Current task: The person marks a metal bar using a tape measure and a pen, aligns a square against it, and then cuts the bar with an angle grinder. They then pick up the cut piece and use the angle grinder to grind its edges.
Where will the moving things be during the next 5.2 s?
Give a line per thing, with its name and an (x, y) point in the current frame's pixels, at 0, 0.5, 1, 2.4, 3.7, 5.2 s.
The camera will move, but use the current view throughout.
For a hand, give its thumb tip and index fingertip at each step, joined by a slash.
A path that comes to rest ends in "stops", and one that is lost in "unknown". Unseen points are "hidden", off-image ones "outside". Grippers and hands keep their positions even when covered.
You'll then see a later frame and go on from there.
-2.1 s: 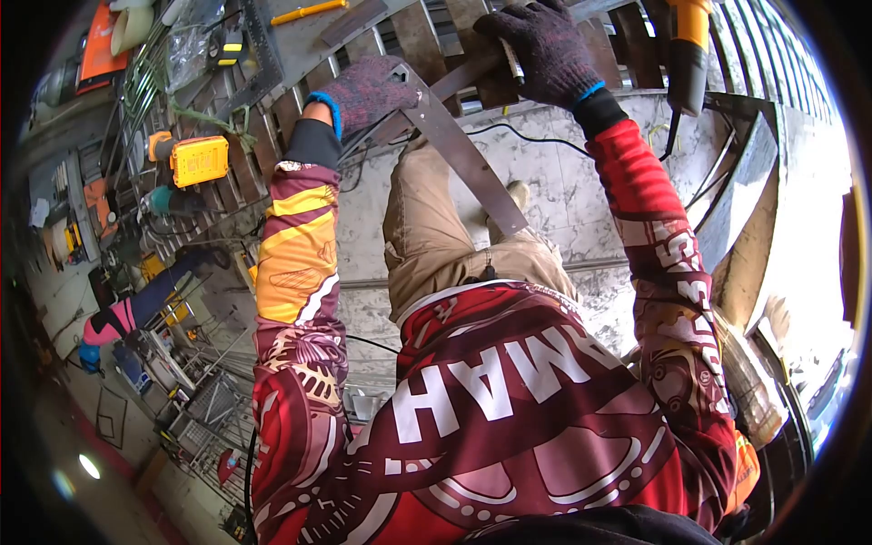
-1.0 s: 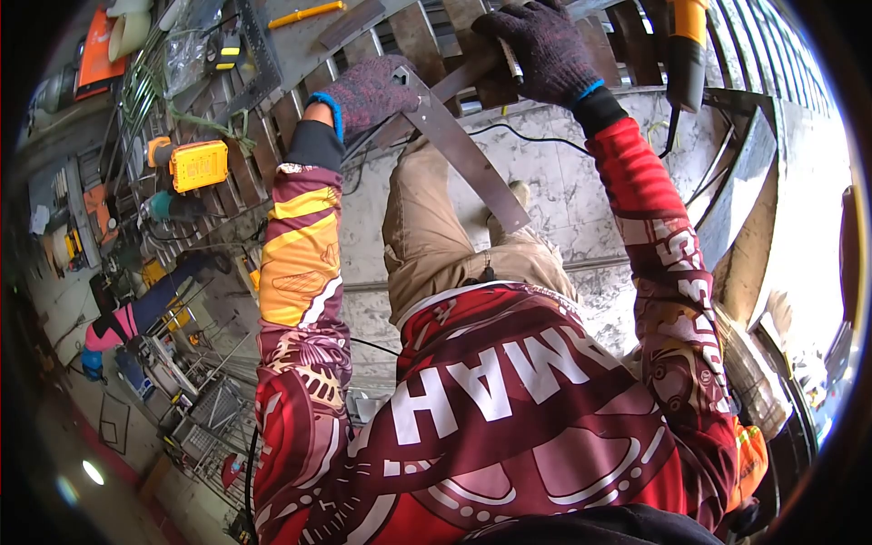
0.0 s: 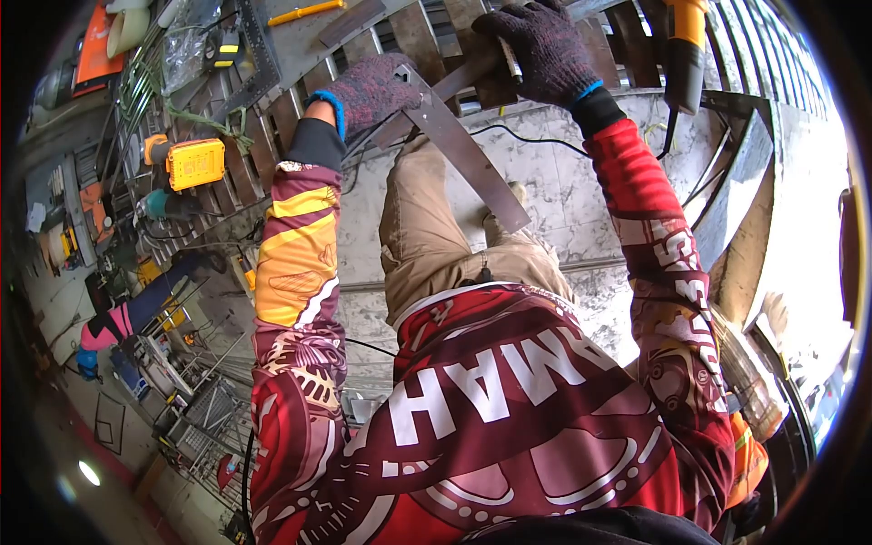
long brown metal bar: (474, 68) (474, 67) (473, 66) (488, 56) (492, 58) (504, 84)
white marker pen: (511, 60) (512, 60) (512, 61) (483, 110) (506, 86) (504, 110)
left hand: (415, 100)/(408, 73) (417, 97)/(410, 70) (414, 93)/(409, 70) (414, 95)/(412, 70) (417, 100)/(413, 80) (427, 125)/(418, 91)
right hand: (495, 78)/(483, 29) (500, 73)/(478, 25) (501, 74)/(483, 27) (458, 117)/(455, 91) (504, 78)/(474, 50) (493, 107)/(479, 83)

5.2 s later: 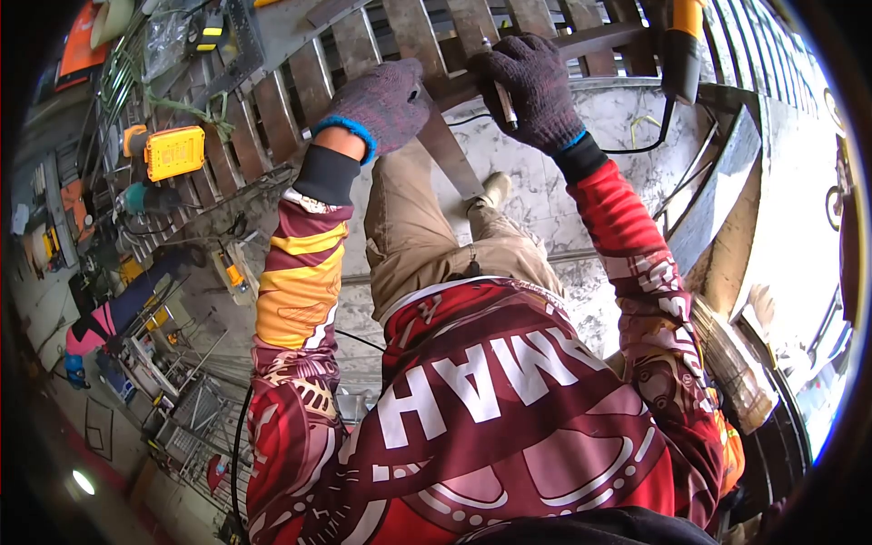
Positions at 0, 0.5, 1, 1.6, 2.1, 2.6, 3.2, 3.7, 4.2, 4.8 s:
white marker pen: (501, 93) (504, 85) (502, 85) (554, 130) (491, 142) (471, 136) (471, 134) (469, 131) (473, 127) (472, 125)
right hand: (490, 90)/(477, 64) (491, 89)/(474, 57) (490, 89)/(473, 57) (504, 116)/(507, 78) (496, 183)/(481, 146) (483, 149)/(471, 126) (480, 146)/(468, 122) (479, 144)/(468, 121) (484, 137)/(474, 115) (483, 137)/(473, 116)

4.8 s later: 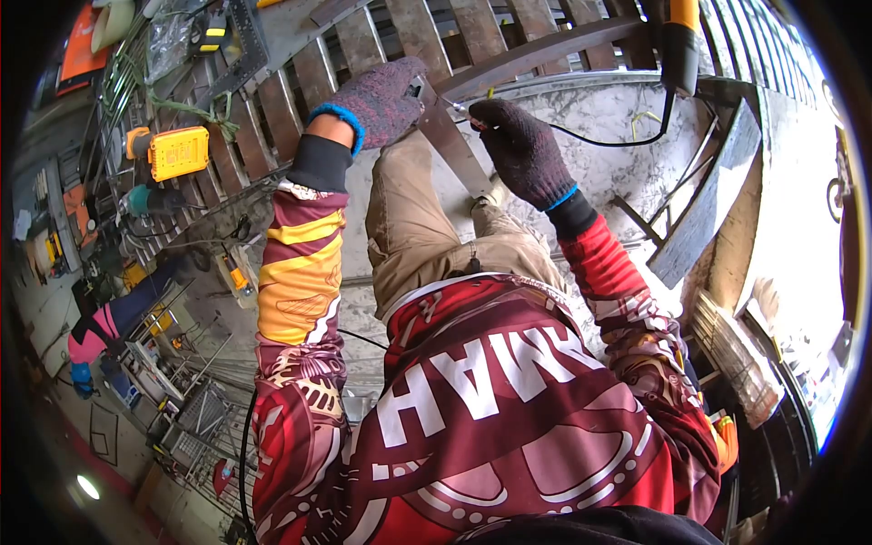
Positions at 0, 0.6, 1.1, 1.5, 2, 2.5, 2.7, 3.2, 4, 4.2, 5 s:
metal try square: (446, 138) (445, 135) (440, 125) (276, 11) (247, 9) outside stops
white marker pen: (476, 119) (483, 127) (520, 60) (529, 52) (529, 51) (525, 53) (522, 54) (516, 55) (522, 59) (522, 59) outside
small pen cap: hidden hidden outside outside outside outside outside (465, 7) (517, 39) hidden hidden
left hand: (415, 106)/(416, 73) (413, 104)/(417, 70) (395, 102)/(398, 72) (204, 50)/(204, 36) (204, 51)/(193, 55) outside outside (452, 10)/(450, 6) (504, 37)/(516, 32) (520, 46)/(528, 38) (302, 4)/outside
right hand: (487, 131)/(476, 110) (492, 139)/(480, 123) (518, 66)/(511, 44) (517, 56)/(515, 41) (516, 55)/(515, 41) (519, 58)/(515, 41) (521, 62)/(518, 43) (524, 68)/(517, 43) (521, 62)/(518, 43) (521, 60)/(524, 42) (515, 82)/(496, 50)

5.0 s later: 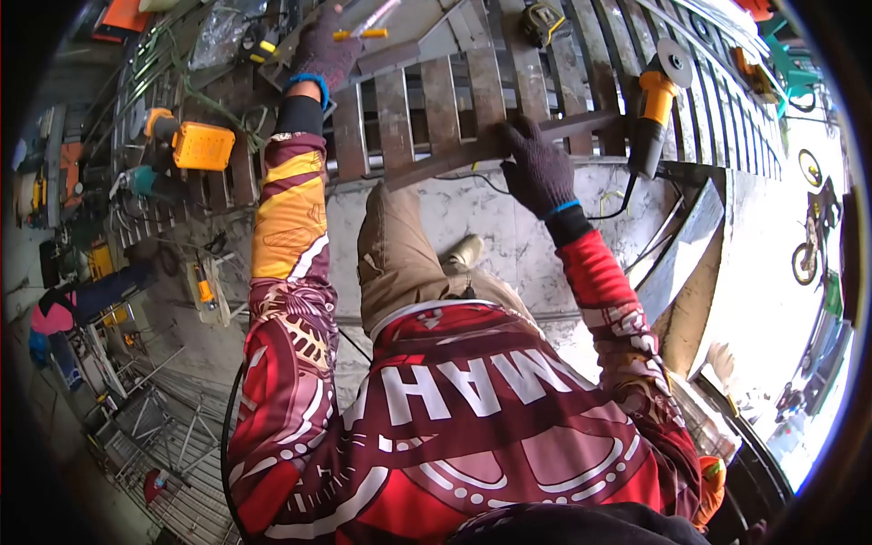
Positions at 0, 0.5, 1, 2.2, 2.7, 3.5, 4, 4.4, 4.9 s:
long brown metal bar: (496, 143) (464, 129) (526, 70) (451, 102) (451, 102) (451, 102) (451, 102) (452, 97) (466, 137)
orange and black angle grinder: (657, 106) (657, 106) (657, 106) (651, 159) (632, 216) (602, 218) (616, 227) (616, 261) (605, 263)
left hand: (354, 50)/(352, 30) (395, 197)/(400, 193) (475, 148)/(463, 117) (563, 270)/(554, 195) (566, 295)/(583, 282) (571, 291)/(580, 252) (562, 274)/(568, 235) (457, 103)/(456, 84) (474, 151)/(476, 123)
right hand: (510, 159)/(502, 130) (473, 131)/(473, 127) (518, 148)/(518, 132) (619, 175)/(644, 151) (630, 229)/(610, 187) (631, 220)/(626, 189) (602, 232)/(605, 205) (602, 262)/(610, 239) (589, 266)/(600, 243)

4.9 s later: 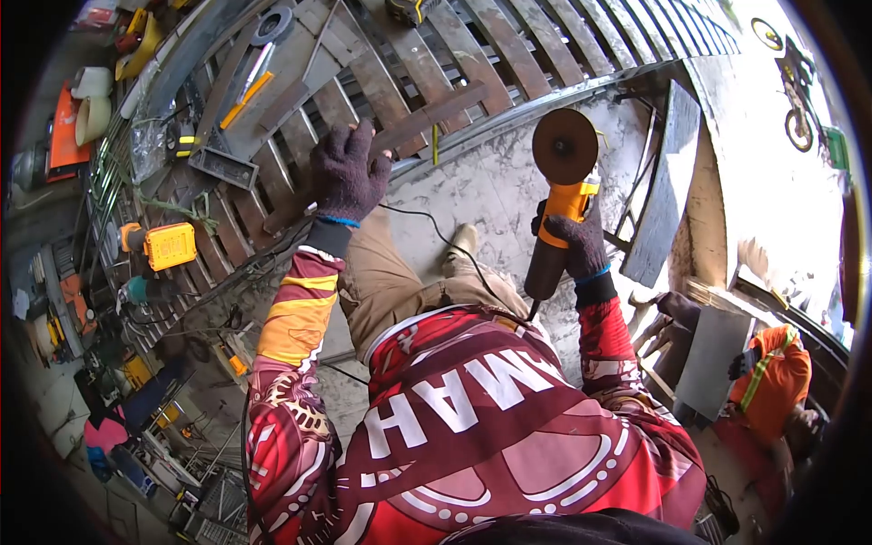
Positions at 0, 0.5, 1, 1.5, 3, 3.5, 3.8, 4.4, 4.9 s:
orange and black angle grinder: (564, 211) (526, 200) (488, 198) (491, 200) (481, 194) (480, 193) (479, 193) (478, 191) (476, 186)
left hand: (386, 155)/(375, 128) (400, 145)/(392, 123) (408, 156)/(400, 127) (406, 148)/(398, 124) stops
right hand: (549, 221)/(556, 191) (514, 229)/(541, 165) (488, 228)/(510, 154) (488, 229)/(513, 160) (481, 224)/(505, 152) (481, 223)/(504, 152) (482, 222)/(505, 151) (481, 221)/(504, 149) (478, 217)/(503, 144)

